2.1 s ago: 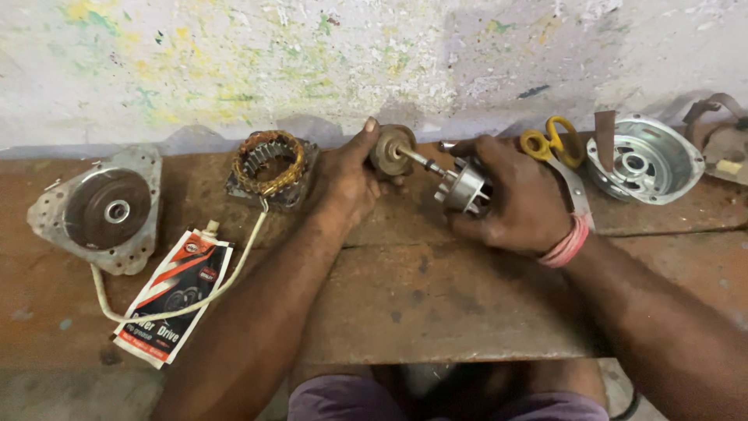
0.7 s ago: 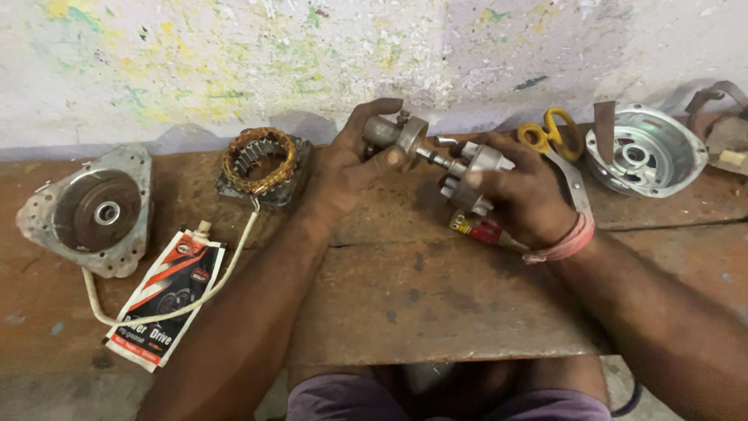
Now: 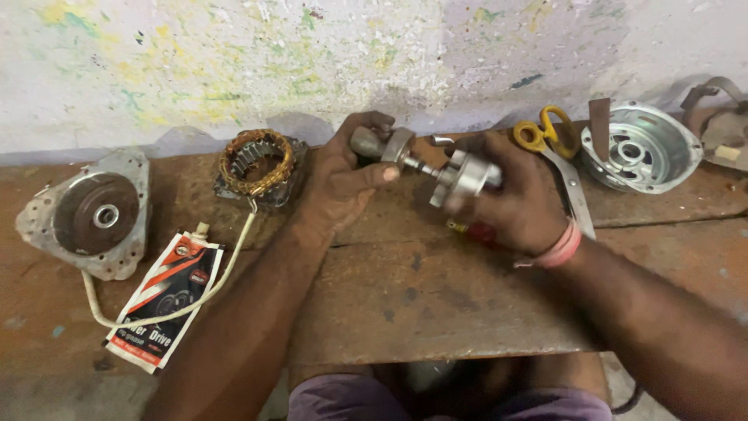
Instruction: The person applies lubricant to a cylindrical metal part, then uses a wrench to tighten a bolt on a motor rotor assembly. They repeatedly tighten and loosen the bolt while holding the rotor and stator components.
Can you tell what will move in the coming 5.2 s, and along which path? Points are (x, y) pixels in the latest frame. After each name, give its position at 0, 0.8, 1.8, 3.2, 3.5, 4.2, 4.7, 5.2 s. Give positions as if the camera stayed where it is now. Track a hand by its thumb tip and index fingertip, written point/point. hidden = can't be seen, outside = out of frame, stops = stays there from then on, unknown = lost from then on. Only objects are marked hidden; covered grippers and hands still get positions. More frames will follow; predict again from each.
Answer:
motor rotor with shaft and rusty hub: (425, 167) (425, 164) (419, 163) (428, 152) (416, 146) (421, 139) stops
small dark hex bolt: hidden hidden hidden hidden (403, 117) (446, 124) hidden hidden
left hand: (391, 171)/(389, 120) (391, 147)/(386, 122) (353, 134)/(366, 109) (404, 156)/(416, 134) (400, 147)/(407, 126) (449, 164)/(420, 120) (439, 149)/(419, 115) (440, 153)/(421, 109)
right hand: (454, 200)/(450, 154) (445, 200)/(456, 145) (444, 206)/(458, 149) (477, 181)/(444, 146) (462, 173)/(428, 147) (450, 136)/(457, 125) (448, 125)/(456, 121) (449, 128)/(458, 121)

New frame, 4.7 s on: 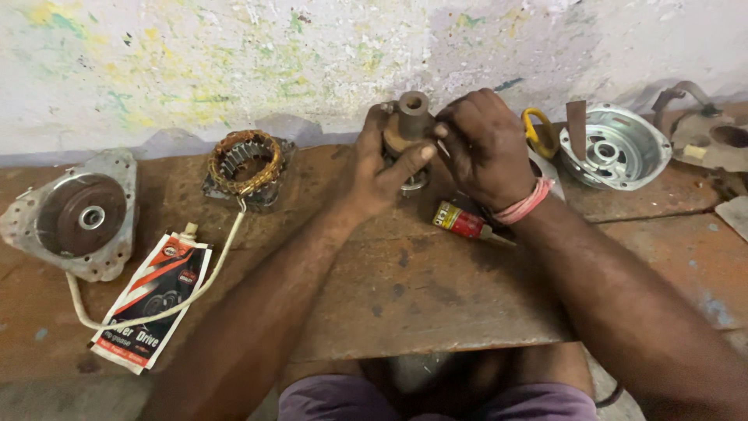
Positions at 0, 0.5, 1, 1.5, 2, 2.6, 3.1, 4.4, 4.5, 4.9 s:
motor rotor with shaft and rusty hub: (410, 138) (411, 140) (414, 143) (412, 141) (397, 131) (411, 135) (416, 133) (385, 136) (385, 135) (404, 147)
offset steel ring wrench: hidden hidden hidden hidden (493, 184) (529, 185) (472, 209) (506, 174) (508, 175) (510, 179)
small dark hex bolt: hidden hidden hidden hidden (415, 109) (432, 112) hidden hidden hidden hidden
left hand: (428, 149)/(409, 117) (430, 153)/(411, 111) (431, 155)/(412, 112) (427, 153)/(408, 111) (415, 144)/(404, 113) (428, 121)/(425, 106) (433, 122)/(432, 109) (405, 117)/(394, 107) (402, 114)/(393, 105) (403, 114)/(406, 107)
right hand: (438, 126)/(445, 123) (438, 129)/(447, 122) (436, 132)/(446, 122) (441, 129)/(452, 116) (480, 180)/(484, 173) (493, 163)/(490, 162) (461, 199)/(456, 183) (492, 180)/(515, 179) (494, 181)/(516, 179) (440, 198)/(422, 132)

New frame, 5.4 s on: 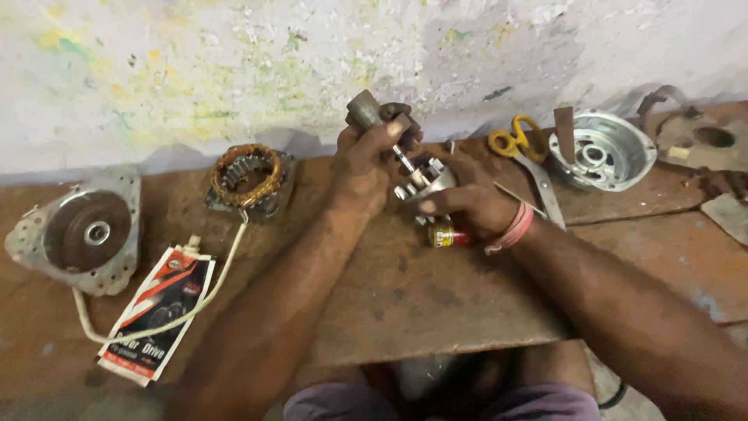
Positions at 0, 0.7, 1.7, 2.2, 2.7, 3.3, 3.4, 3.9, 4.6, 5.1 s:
motor rotor with shaft and rusty hub: (400, 154) (390, 150) (404, 150) (404, 148) (417, 153) (434, 159) (435, 160) (392, 156) (391, 153) (396, 155)
offset steel ring wrench: (505, 191) (505, 191) (535, 169) (470, 214) (475, 224) (525, 80) (525, 79) (491, 178) hidden hidden
left hand: (398, 129)/(402, 116) (413, 137)/(406, 125) (433, 152)/(421, 139) (431, 152)/(425, 130) (438, 170)/(439, 149) (459, 191)/(452, 173) (455, 190)/(450, 168) (413, 146)/(406, 130) (388, 127)/(384, 110) (386, 127)/(387, 110)
right hand: (425, 206)/(406, 162) (470, 169)/(485, 150) (518, 131)/(502, 134) (446, 204)/(452, 193) (474, 210)/(462, 189) (536, 46)/(511, 84) (539, 44)/(508, 87) (475, 180)/(489, 175) (413, 218)/(408, 155) (418, 207)/(418, 162)

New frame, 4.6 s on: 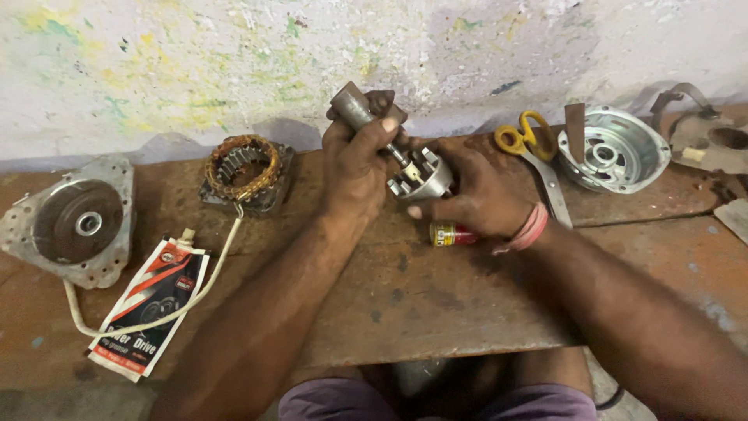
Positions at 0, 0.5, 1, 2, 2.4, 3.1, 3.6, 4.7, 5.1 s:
motor rotor with shaft and rusty hub: (392, 149) (398, 150) (397, 150) (413, 148) (418, 147) (438, 154) (444, 159) (391, 136) (399, 136)
offset steel ring wrench: hidden hidden hidden (535, 168) (582, 72) (572, 83) (551, 84) (502, 159) (523, 147)
small dark hex bolt: hidden hidden hidden hidden (441, 135) (463, 153) hidden (403, 105) (415, 113)
left hand: (389, 121)/(385, 102) (387, 121)/(388, 103) (387, 126)/(389, 105) (443, 162)/(436, 130) (447, 166)/(445, 130) (461, 190)/(461, 147) (465, 194)/(464, 153) (419, 133)/(410, 112) (427, 145)/(420, 123)
right hand: (414, 216)/(410, 151) (419, 205)/(420, 157) (418, 204)/(413, 149) (524, 149)/(518, 141) (567, 89)/(552, 90) (577, 63)/(550, 99) (525, 98)/(525, 103) (492, 158)/(497, 147) (501, 142)/(518, 144)

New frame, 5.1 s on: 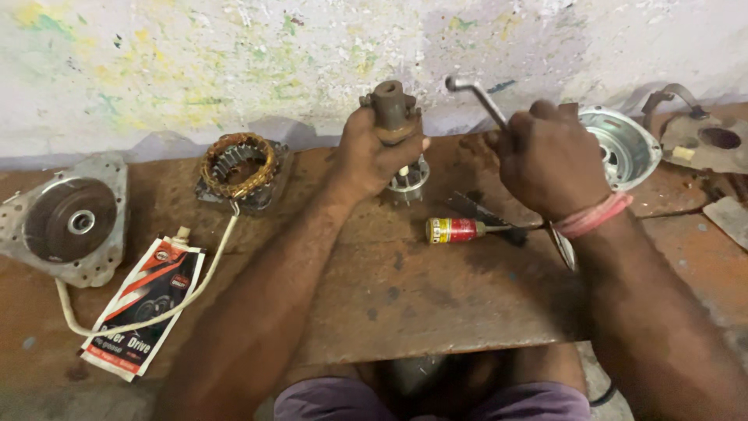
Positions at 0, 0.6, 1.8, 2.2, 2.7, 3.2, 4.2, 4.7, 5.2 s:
motor rotor with shaft and rusty hub: (397, 133) (410, 144) (428, 145) (426, 145) stops
offset steel ring wrench: (520, 146) (506, 180) hidden hidden hidden hidden hidden hidden hidden
small dark hex bolt: (414, 111) (429, 129) (454, 137) (452, 138) (450, 136) (446, 132) (450, 135) stops
left hand: (425, 143)/(419, 121) (439, 166)/(433, 124) (453, 172)/(452, 130) (448, 171)/(448, 114) (443, 169)/(439, 105) stops
right hand: (498, 140)/(515, 143) (481, 145)/(493, 145) (457, 142)/(464, 134) (453, 146)/(463, 136) (454, 141)/(460, 137) (451, 142)/(457, 136) (457, 144)/(458, 132) (457, 141)/(456, 137) (458, 139)/(459, 140)

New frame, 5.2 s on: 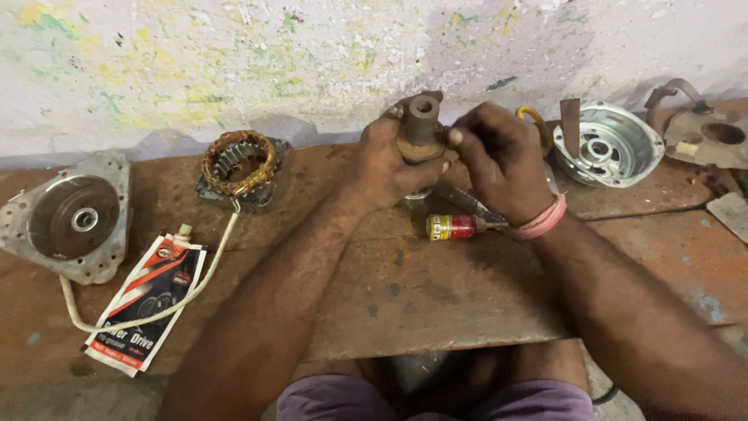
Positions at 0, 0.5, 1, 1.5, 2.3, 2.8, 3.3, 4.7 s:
motor rotor with shaft and rusty hub: (420, 141) (420, 142) (420, 142) (423, 139) (410, 135) (435, 137) (420, 150) (419, 151)
left hand: (444, 165)/(438, 101) (446, 166)/(437, 102) (442, 165)/(439, 126) (445, 163)/(438, 117) (440, 153)/(402, 66) (415, 107)/(407, 70) (400, 96)/(399, 113) (405, 91)/(412, 91)
right hand: (457, 135)/(457, 136) (451, 139)/(456, 133) (452, 139)/(457, 136) (461, 136)/(469, 130) (466, 164)/(459, 140) (434, 162)/(435, 118) (416, 180)/(423, 125) (420, 180)/(423, 122)

